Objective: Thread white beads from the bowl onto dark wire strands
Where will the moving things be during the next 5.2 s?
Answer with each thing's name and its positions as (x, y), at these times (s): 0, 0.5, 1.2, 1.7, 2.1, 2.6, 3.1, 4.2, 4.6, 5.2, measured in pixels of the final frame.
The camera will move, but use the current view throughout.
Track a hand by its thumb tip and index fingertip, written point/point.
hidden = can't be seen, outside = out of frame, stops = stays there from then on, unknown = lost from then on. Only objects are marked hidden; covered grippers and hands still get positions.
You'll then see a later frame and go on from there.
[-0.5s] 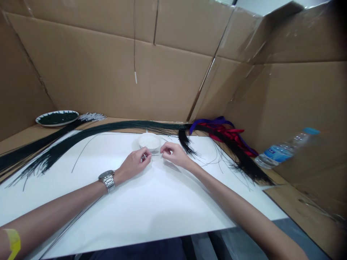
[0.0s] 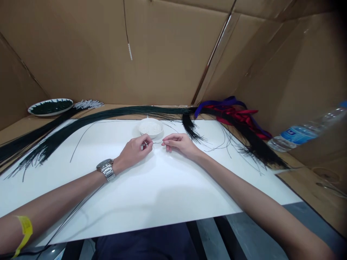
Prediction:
right hand: (166, 142)/(163, 141) (164, 145)/(163, 144) (163, 147)/(162, 145) (162, 146)/(161, 145) (161, 146)/(158, 146) stops

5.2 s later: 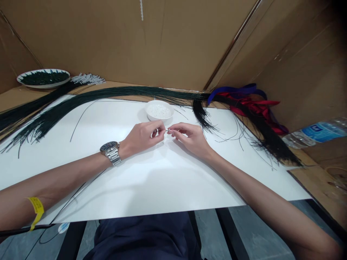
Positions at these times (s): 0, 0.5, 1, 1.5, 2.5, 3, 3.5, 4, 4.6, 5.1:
dark wire strand: (164, 131) (166, 133) (167, 131) (169, 132) (168, 136) (167, 138) (166, 134) (166, 132) stops
small white bead: hidden hidden hidden hidden hidden (169, 124) (176, 132) (172, 133) stops
right hand: (170, 131)/(167, 131) (171, 133)/(168, 136) (174, 134)/(171, 137) (175, 134)/(171, 135) (157, 113)/(155, 117) (176, 125)/(170, 126) (180, 130)/(178, 131) (175, 135)/(173, 132) stops

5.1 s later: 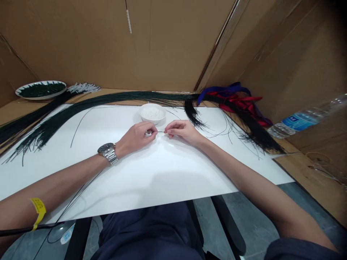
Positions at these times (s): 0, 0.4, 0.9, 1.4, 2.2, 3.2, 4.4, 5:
small white bead: (165, 131) (165, 132) (165, 132) (164, 133) (164, 134) (160, 135) stops
right hand: (167, 132)/(166, 130) (168, 133)/(165, 130) (167, 134)/(165, 131) (167, 134)/(166, 132) (167, 135)/(166, 133) (162, 135)/(162, 134) (163, 135)/(161, 134) (163, 137)/(160, 137)

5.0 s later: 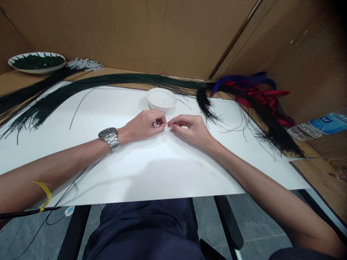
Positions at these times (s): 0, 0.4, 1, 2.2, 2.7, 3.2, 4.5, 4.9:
right hand: (172, 127)/(168, 127) (170, 125)/(169, 125) (172, 126)/(171, 129) (173, 126)/(170, 130) (171, 127)/(170, 129) (160, 102)/(157, 105) (177, 123)/(176, 122) (176, 126)/(176, 123)

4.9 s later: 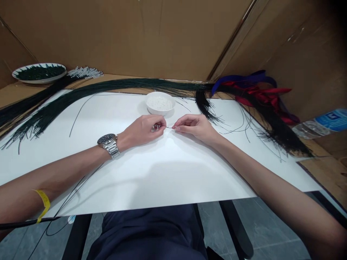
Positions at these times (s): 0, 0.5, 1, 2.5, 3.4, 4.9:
right hand: (176, 129)/(175, 127) (175, 131)/(175, 128) (175, 131)/(175, 128) (173, 129)/(171, 129) (170, 129)/(168, 128) (170, 130)/(167, 126)

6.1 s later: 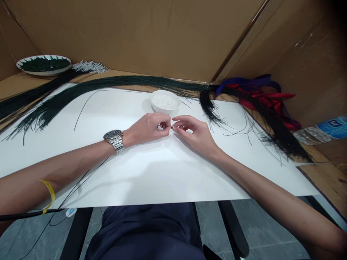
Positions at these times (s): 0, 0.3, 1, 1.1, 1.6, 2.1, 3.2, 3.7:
right hand: (175, 129)/(172, 121) (175, 128)/(173, 127) (176, 130)/(175, 132) (176, 130)/(174, 134) (176, 131)/(174, 133) (179, 130)/(177, 132) (177, 129)/(175, 132) (179, 126)/(176, 127)

